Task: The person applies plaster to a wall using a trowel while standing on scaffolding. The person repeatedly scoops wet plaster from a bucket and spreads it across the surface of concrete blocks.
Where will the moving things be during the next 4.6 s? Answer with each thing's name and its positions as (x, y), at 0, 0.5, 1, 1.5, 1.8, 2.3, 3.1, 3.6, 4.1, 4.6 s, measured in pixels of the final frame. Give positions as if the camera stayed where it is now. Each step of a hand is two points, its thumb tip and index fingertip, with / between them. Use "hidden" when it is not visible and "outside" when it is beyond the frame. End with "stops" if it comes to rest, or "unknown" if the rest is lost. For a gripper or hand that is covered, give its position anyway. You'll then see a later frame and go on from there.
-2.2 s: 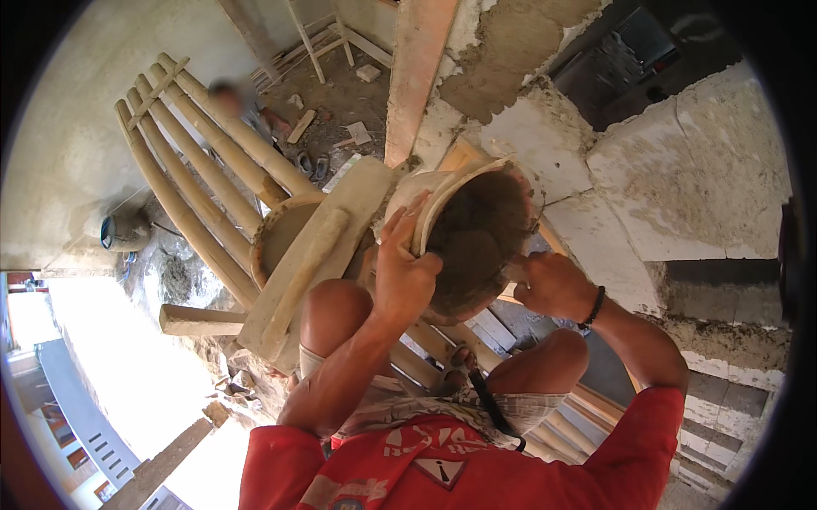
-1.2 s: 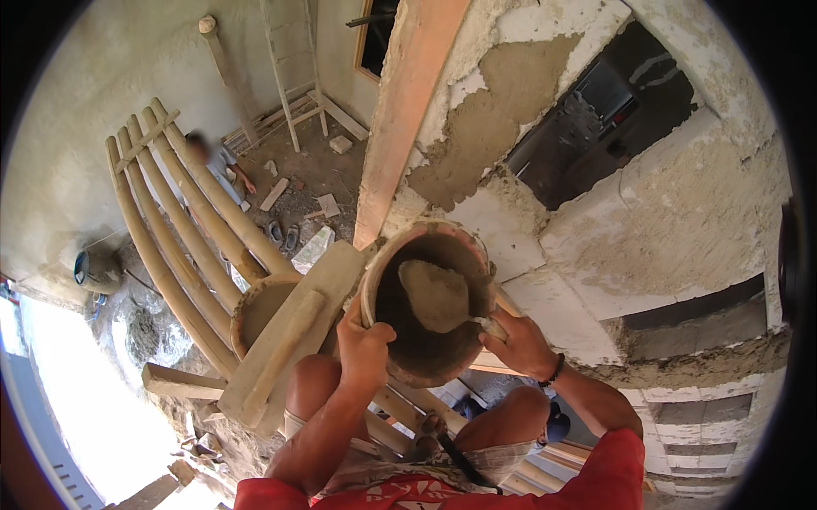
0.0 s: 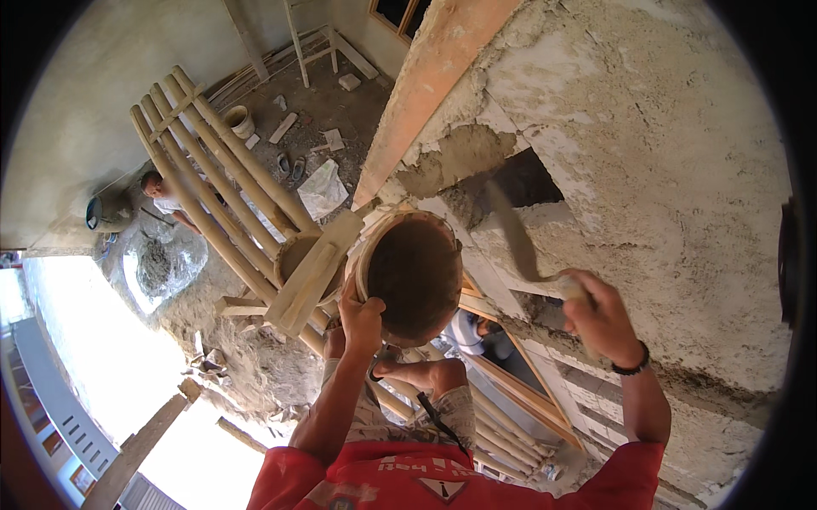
plaster bucket: (408, 277) (460, 295) (476, 318) (456, 305) (450, 301) (339, 281) (379, 312) (479, 315) (495, 320) (535, 338)
metal trowel: (530, 258) (483, 290) (507, 308) (439, 344) (446, 312) (404, 328) (507, 338) (495, 305) (492, 329) (536, 335)
left hand: (378, 305)/(370, 264) (410, 327)/(402, 264) (433, 359)/(421, 275) (406, 358)/(386, 267) (388, 347)/(370, 263) (297, 336)/(278, 273) (341, 358)/(317, 293) (400, 372)/(385, 266) (419, 365)/(417, 255) (485, 373)/(487, 273)
right hand: (564, 302)/(557, 281) (500, 323)/(486, 294) (526, 332)/(524, 316) (467, 380)/(470, 344) (484, 356)/(490, 326) (508, 385)/(503, 336) (558, 371)/(542, 360) (514, 332)/(502, 298) (508, 365)/(496, 331) (553, 362)/(555, 346)

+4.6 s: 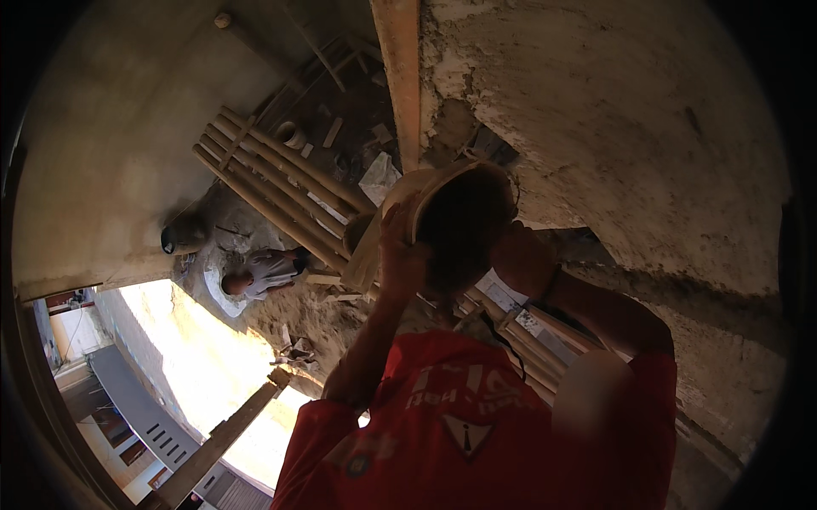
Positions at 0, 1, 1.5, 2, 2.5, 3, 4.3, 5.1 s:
plaster bucket: (453, 229) (421, 224) (422, 230) (405, 224) (367, 242) (359, 251) (443, 236) (453, 219)
metal trowel: (484, 240) hidden hidden (449, 214) (402, 224) (546, 84) (475, 247) (476, 241)
left hand: (424, 249)/(415, 199) (407, 252)/(378, 210) (405, 248)/(375, 216) (379, 252)/(358, 218) (351, 268)/(337, 243) (341, 279)/(328, 252) (411, 257)/(403, 210) (429, 242)/(420, 192)
right hand: (502, 258)/(502, 247) (485, 269)/(476, 254) (486, 270)/(481, 259) (489, 251)/(489, 235) (471, 243)/(464, 215) (582, 117)/(583, 99) (498, 261)/(488, 243) (493, 257)/(495, 254)

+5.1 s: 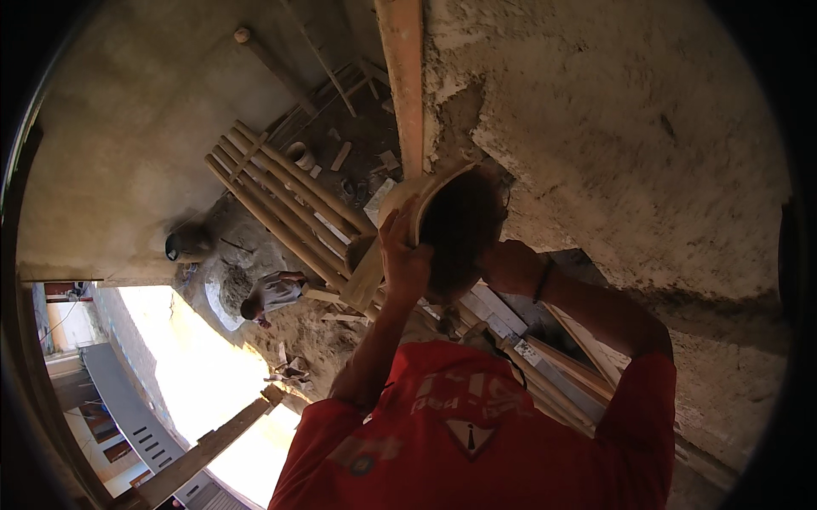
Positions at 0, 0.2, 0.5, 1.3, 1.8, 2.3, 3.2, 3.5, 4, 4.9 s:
plaster bucket: (449, 229) (446, 235) (445, 234) (409, 208) (352, 238) (349, 258) (364, 266) (373, 257) (373, 264) (412, 249)
metal trowel: (472, 255) (465, 263) (454, 274) (439, 224) (393, 247) (547, 113) (476, 133) (477, 121) (513, 101) (441, 249)
left hand: (426, 250)/(420, 203) (443, 259)/(436, 216) (427, 254)/(416, 214) (380, 240)/(365, 206) (332, 272)/(320, 246) (329, 286)/(318, 263) (339, 297)/(328, 271) (347, 290)/(335, 260) (349, 295)/(338, 267) (381, 283)/(368, 250)
right hand: (488, 271)/(489, 268) (470, 291)/(472, 280) (469, 291)/(468, 277) (471, 261)/(475, 254) (465, 257)/(459, 239) (579, 150)/(573, 133) (504, 167)/(507, 153) (518, 163)/(520, 138) (529, 131)/(534, 118) (459, 274)/(450, 252)

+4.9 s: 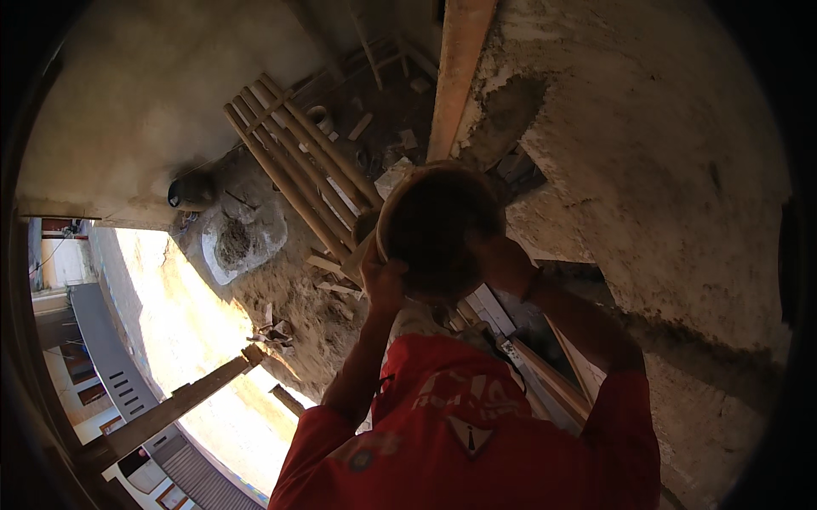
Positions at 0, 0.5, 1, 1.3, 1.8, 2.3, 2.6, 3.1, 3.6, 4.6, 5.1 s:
plaster bucket: (439, 232) (460, 247) (483, 257) (498, 258) (499, 251) (513, 261) (504, 260) (502, 259) (504, 252) (497, 227) (458, 188)
metal trowel: (465, 237) (470, 270) (491, 266) (502, 263) (521, 260) hidden hidden hidden (529, 272) (501, 267) (494, 204)
left hand: (401, 262)/(392, 224) (423, 259)/(419, 220) (455, 265)/(447, 228) (459, 261)/(459, 223) (468, 253)/(467, 217) (486, 268)/(485, 228) (475, 265)/(474, 227) (478, 270)/(477, 231) (470, 261)/(466, 222) (480, 244)/(478, 205) (421, 221)/(404, 184)
right hand: (479, 266)/(473, 242) (477, 291)/(468, 272) (506, 313)/(504, 300) (506, 286)/(503, 270) (536, 271)/(531, 258) (525, 304)/(523, 295) (532, 298)/(529, 286) (525, 295)/(524, 290) (554, 280)/(548, 271) (503, 282)/(502, 267) (532, 251)/(532, 227)

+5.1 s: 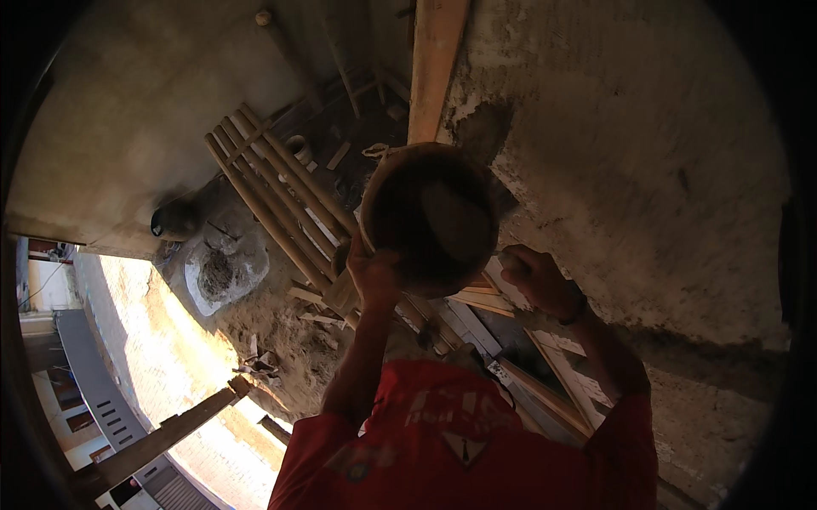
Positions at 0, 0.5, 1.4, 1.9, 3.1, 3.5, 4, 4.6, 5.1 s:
plaster bucket: (429, 219) (363, 241) (416, 248) (420, 238) (457, 262) (445, 258) (435, 249) (438, 250) (425, 231)
metal trowel: (465, 232) (414, 261) (442, 270) (444, 267) hidden hidden hidden (451, 291) (442, 261)
left hand: (394, 253)/(377, 217) (336, 273)/(323, 247) (377, 284)/(363, 250) (383, 272)/(363, 228) (423, 279)/(409, 243) (418, 280)/(399, 245) (412, 279)/(404, 243) (419, 274)/(410, 231) (388, 268)/(372, 233)
right hand: (504, 276)/(503, 252) (540, 293)/(521, 255) (470, 299)/(460, 302) (464, 293)/(447, 260) (485, 303)/(472, 289) (481, 288)/(474, 275) (474, 296)/(471, 284) (466, 303)/(465, 295) (493, 292)/(479, 286)

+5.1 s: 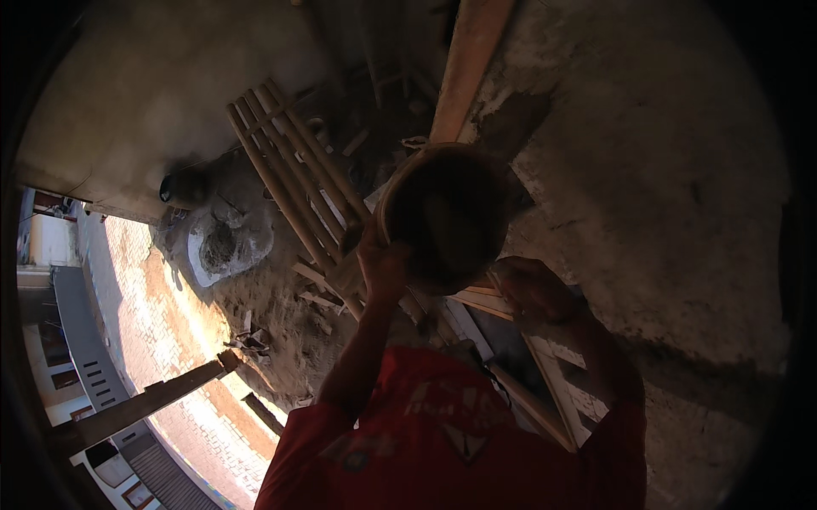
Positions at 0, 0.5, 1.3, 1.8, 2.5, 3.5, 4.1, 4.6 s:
plaster bucket: (442, 218) (376, 222) (378, 235) (338, 258) (218, 257) (261, 283) (261, 283) hidden
metal trowel: (458, 245) (441, 241) (530, 228) hidden hidden (472, 340) (486, 355) (422, 253)
long wooden plastering float: (345, 273) (345, 273) (345, 273) (345, 273) (345, 273) (345, 273) (365, 212) (358, 186)
left hand: (406, 244)/(394, 208) (351, 255)/(339, 226) (365, 268)/(355, 261) (340, 286)/(337, 288) (284, 283)/(273, 280) (374, 283)/(360, 273) (364, 269)/(361, 264) (340, 191)/(339, 187)
right hand: (505, 280)/(491, 274) (535, 308)/(524, 252) (556, 262)/(553, 254) (510, 326)/(506, 316) (512, 324)/(505, 314) (486, 359)/(485, 362) (492, 373)/(493, 372) (421, 277)/(422, 270)

